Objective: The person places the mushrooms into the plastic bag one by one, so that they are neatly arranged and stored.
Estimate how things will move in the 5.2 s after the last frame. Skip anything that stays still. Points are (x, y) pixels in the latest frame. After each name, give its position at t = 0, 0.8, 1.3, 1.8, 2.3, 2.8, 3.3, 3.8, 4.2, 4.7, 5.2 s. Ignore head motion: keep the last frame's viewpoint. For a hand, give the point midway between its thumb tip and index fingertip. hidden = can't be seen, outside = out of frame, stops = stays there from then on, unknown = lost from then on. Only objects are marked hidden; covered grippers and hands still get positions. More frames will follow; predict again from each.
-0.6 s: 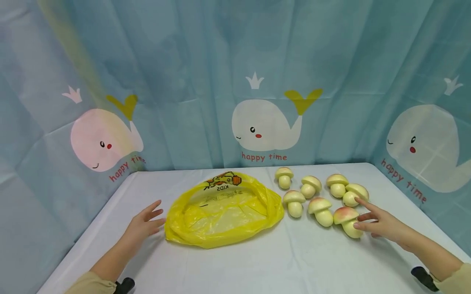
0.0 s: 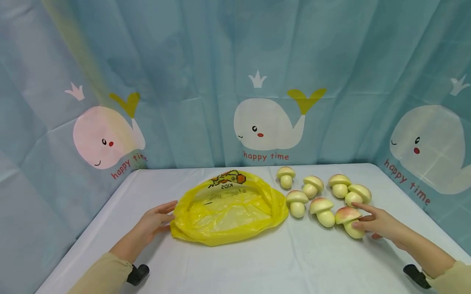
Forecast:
cream toy mushroom with pink-topped cap: (350, 221) (348, 202) (325, 192) (299, 189) (272, 188) (254, 185) (238, 189) (219, 194) (210, 196) stops
right hand: (351, 214) (351, 197) (326, 187) (299, 183) (271, 182) (252, 181) (236, 185) (214, 196) (206, 199) (206, 200) (217, 194)

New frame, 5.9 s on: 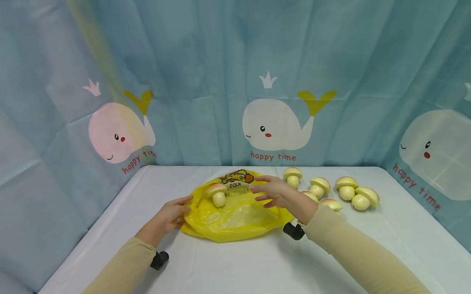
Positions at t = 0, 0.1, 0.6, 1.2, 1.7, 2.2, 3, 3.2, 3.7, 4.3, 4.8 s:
cream toy mushroom: (331, 207) (331, 207) (331, 207) (331, 207) (331, 207) (331, 207) (332, 212) (332, 212) (332, 208) (320, 199) (305, 193)
right hand: (248, 183) (252, 183) (279, 179) (307, 180) (320, 181) (328, 194) (327, 203) (329, 204) (330, 199) (318, 191) (304, 186)

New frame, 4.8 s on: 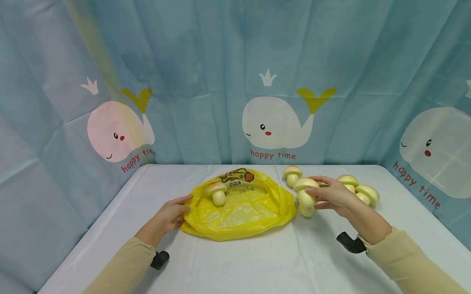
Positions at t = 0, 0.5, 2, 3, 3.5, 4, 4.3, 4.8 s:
cream toy mushroom: (305, 192) (292, 187) (256, 182) (241, 187) (238, 190) stops
right hand: (304, 185) (291, 180) (253, 178) (238, 183) (236, 186) (235, 185) (237, 184) (249, 182)

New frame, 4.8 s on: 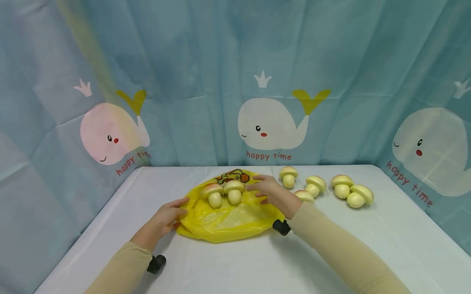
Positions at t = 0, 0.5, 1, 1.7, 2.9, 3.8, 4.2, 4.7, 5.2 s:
cream toy mushroom: (303, 198) (303, 198) (303, 198) (303, 198) (302, 203) (303, 202) (301, 196) (295, 190) (287, 187)
right hand: (245, 183) (261, 182) (279, 183) (299, 185) (302, 196) (302, 196) (301, 189) (294, 183) (285, 180)

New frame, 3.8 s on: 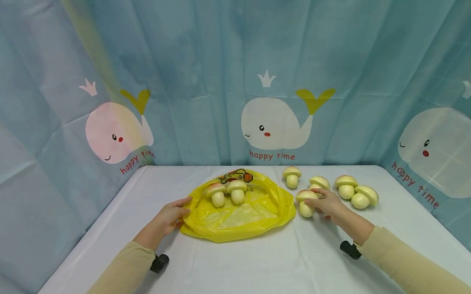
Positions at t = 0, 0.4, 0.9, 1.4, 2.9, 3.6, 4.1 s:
cream toy mushroom: (307, 203) (305, 197) (299, 190) (290, 187) (261, 185) (259, 190) (257, 189)
right hand: (306, 197) (304, 189) (298, 183) (289, 181) (259, 178) (257, 183) (255, 185)

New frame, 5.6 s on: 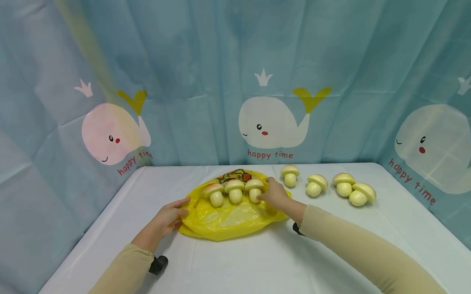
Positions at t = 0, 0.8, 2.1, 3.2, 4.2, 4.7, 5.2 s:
cream toy mushroom: (361, 194) (361, 194) (361, 194) (361, 194) (361, 194) (360, 191) (352, 190)
right hand: (258, 189) (290, 186) (342, 177) (358, 182) (363, 184) (365, 184) (356, 182)

